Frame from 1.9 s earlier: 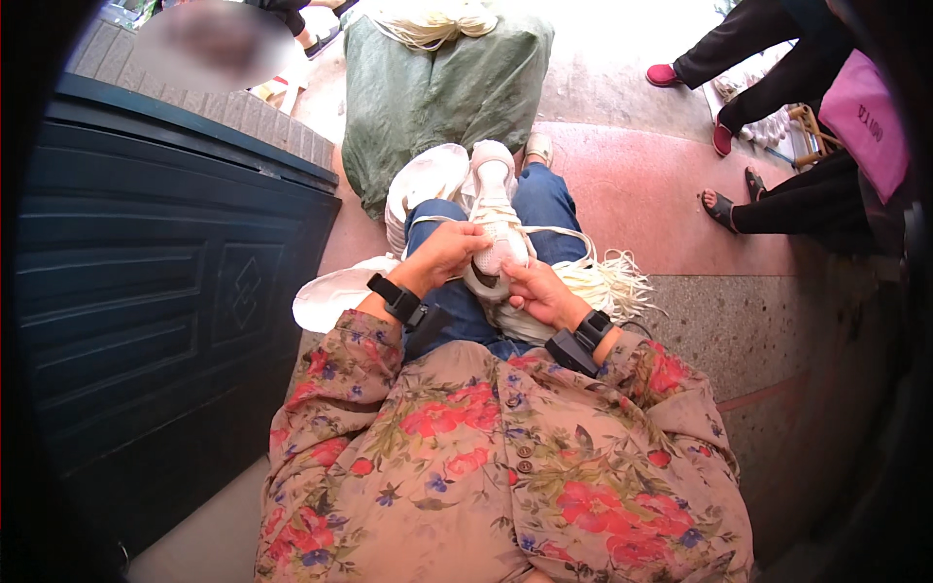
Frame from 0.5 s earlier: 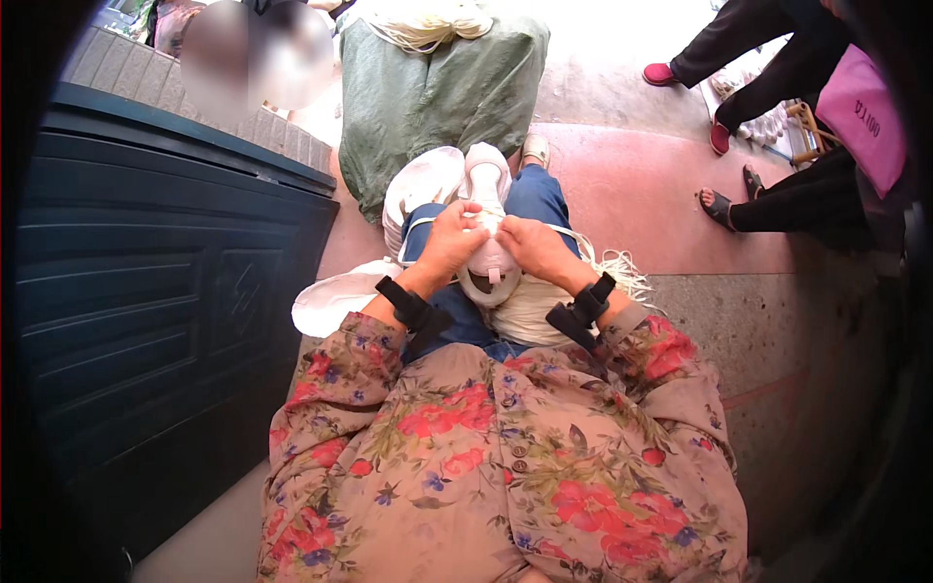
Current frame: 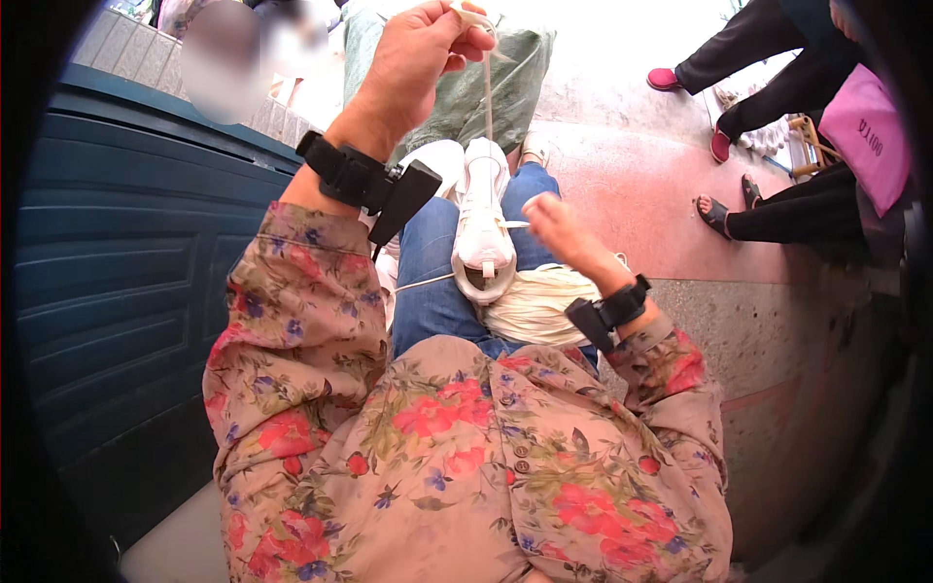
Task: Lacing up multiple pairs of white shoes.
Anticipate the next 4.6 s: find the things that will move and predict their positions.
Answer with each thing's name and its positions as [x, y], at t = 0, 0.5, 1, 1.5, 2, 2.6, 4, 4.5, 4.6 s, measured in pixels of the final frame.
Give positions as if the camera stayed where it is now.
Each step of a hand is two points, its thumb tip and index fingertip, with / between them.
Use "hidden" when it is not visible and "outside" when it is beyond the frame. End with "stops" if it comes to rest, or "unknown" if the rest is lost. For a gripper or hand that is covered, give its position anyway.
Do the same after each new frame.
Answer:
white shoelace: [488, 102] [452, 125] [479, 218] [481, 214] [482, 222] [482, 228] [485, 221] [478, 221] [478, 224]
left hand: [456, 13]/[478, 18] [401, 47]/[408, 38] [457, 227]/[452, 189] [449, 213]/[447, 186] [205, 231]/[212, 230] [426, 230]/[421, 209] [479, 234]/[471, 238] [460, 234]/[450, 244] [442, 226]/[430, 236]
right hand: [528, 213]/[526, 215] [498, 230]/[500, 226] [492, 222]/[492, 220] [494, 212]/[495, 214] [710, 168]/[703, 173] [535, 228]/[542, 225] [506, 231]/[498, 219] [496, 224]/[491, 216] [505, 215]/[503, 206]

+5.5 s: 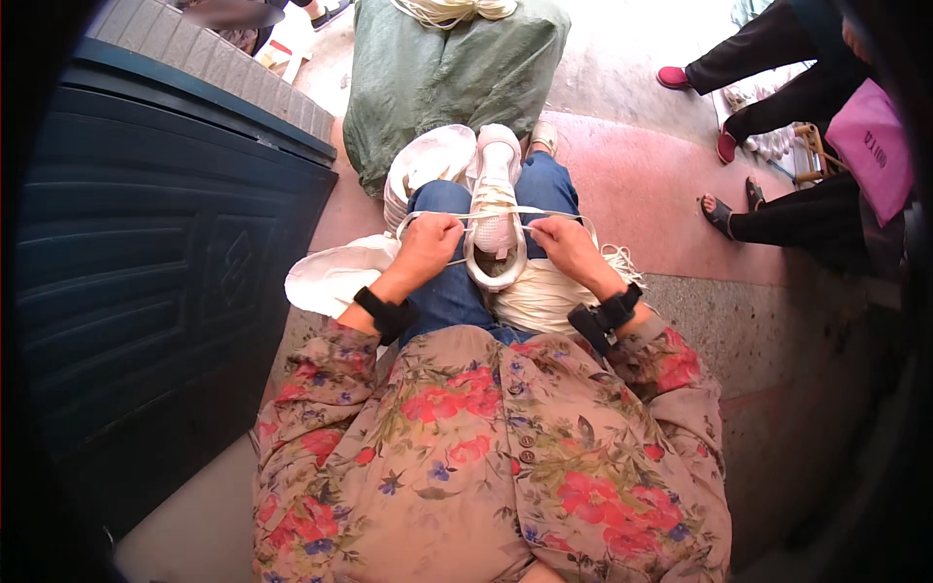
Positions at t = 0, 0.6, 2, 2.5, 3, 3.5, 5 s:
white shoelace: [494, 210] [492, 207] [538, 199] [536, 176] [656, 211] [486, 209] [538, 187]
left hand: [458, 229]/[455, 225] [464, 212]/[461, 212] [525, 203]/[534, 181] [523, 166]/[519, 146] [530, 209]/[529, 184] [447, 211]/[464, 190] [481, 232]/[484, 223]
right hand: [534, 231]/[534, 232] [522, 221]/[529, 222] [518, 229]/[522, 221] [500, 226]/[501, 220] [800, 206]/[787, 186] [512, 226]/[510, 240] [737, 114]/[725, 103]

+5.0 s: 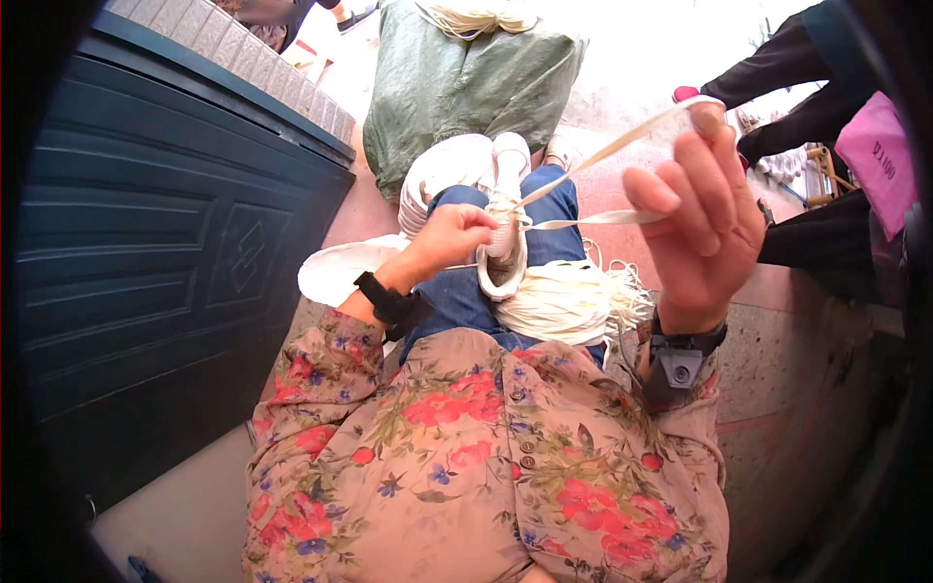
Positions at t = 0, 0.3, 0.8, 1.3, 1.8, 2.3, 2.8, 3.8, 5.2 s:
white shoe upper: [504, 219] [502, 217] [502, 217] [502, 217] [501, 219] [505, 218] [502, 216] [499, 282] [499, 282]
white shoelace: [547, 192] [527, 200] [500, 216] [497, 217] [498, 218] [504, 219] [503, 217] [507, 210] [507, 210]
left hand: [491, 237]/[495, 229] [472, 206]/[483, 214] [441, 217]/[446, 220] [455, 235]/[456, 237] [469, 235]/[466, 235] [484, 239]/[483, 238] [481, 241]/[476, 232] [452, 180]/[444, 163] [369, 187]/[375, 176]
right hand: [732, 121]/[717, 109] [706, 107]/[685, 94] [538, 241]/[536, 243] [525, 236]/[530, 237] [525, 235]/[530, 233] [528, 234]/[533, 238] [526, 240]/[528, 233] [555, 183]/[558, 174] [460, 226]/[461, 225]

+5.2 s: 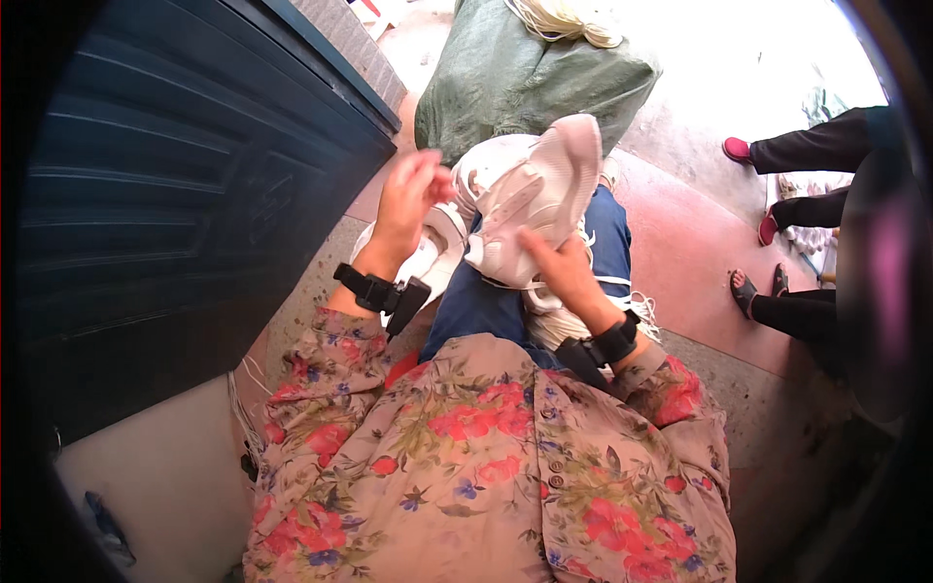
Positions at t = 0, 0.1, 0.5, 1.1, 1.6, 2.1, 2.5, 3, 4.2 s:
white shoe upper: [542, 296] [542, 296] [542, 296] [542, 296] [542, 296] [542, 296] [600, 251] [599, 245] hidden
white shoe upper: [536, 204] [542, 204] [553, 212] [524, 183] [524, 197] [531, 199] [559, 217] [556, 217] [565, 215]
white shoelace: hidden hidden hidden [589, 264] [675, 242] [623, 265] [634, 267] [617, 260] hidden
stack of white shoe uppers: [423, 257] [423, 257] [392, 234] [417, 230] stops
left hand: [435, 168]/[440, 157] [440, 216]/[445, 214] [443, 206]/[442, 204] [506, 234]/[509, 214] [497, 243]/[505, 223] [501, 245]/[508, 227] [536, 282]/[555, 246] [537, 286]/[566, 276] [559, 260]/[566, 247]
right hand: [524, 232]/[520, 229] [535, 228]/[529, 236] [562, 232]/[549, 232] [653, 234]/[637, 231] [748, 248]/[739, 235] [584, 250]/[567, 255] [606, 251]/[592, 248] [644, 255]/[631, 253] unknown

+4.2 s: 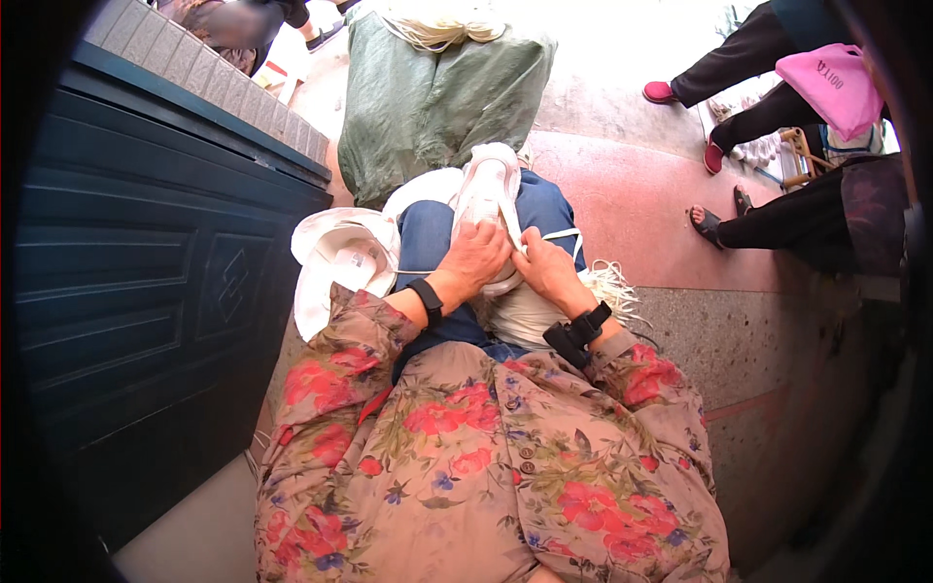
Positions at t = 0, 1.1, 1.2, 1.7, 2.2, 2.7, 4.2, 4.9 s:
white shoelace: hidden [554, 236] [554, 237] [484, 241] [534, 253] [593, 210] [489, 201] [506, 183]
left hand: [495, 255]/[499, 241] [474, 249]/[467, 243] [475, 253]/[468, 245] [468, 214]/[494, 223] [519, 262]/[521, 283] [480, 205]/[469, 190] [453, 191]/[455, 189] [90, 269]/[92, 281]

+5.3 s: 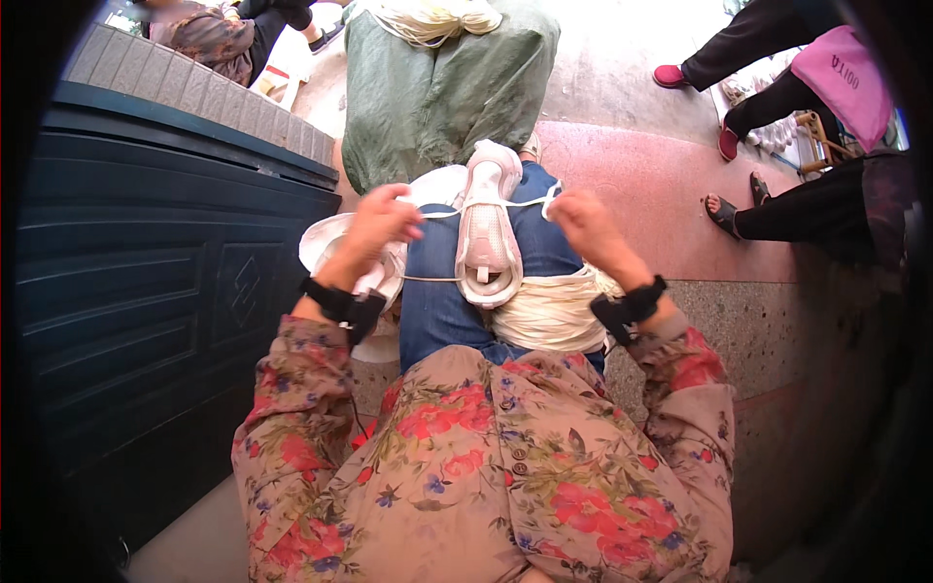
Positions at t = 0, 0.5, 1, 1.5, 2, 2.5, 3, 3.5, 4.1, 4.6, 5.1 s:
white shoelace: [488, 203] [498, 202] [495, 205] [495, 207] [500, 207] [523, 191] [519, 204] [669, 267] [466, 205] [480, 195] [485, 195]
left hand: [412, 209]/[412, 193] [494, 205]/[494, 205] [492, 205]/[491, 205] [488, 209]/[483, 207] [498, 219]/[485, 215] [497, 218]/[489, 213] [494, 193]/[493, 192] [489, 186]/[492, 182] [460, 224]/[465, 227] [467, 204]/[467, 205] [481, 215]/[469, 208]
right hand: [554, 213]/[550, 206] [515, 208]/[518, 210] [504, 207]/[507, 206] [500, 224]/[513, 211] [507, 219]/[508, 210] [507, 221]/[506, 213] [569, 255]/[560, 259] unknown

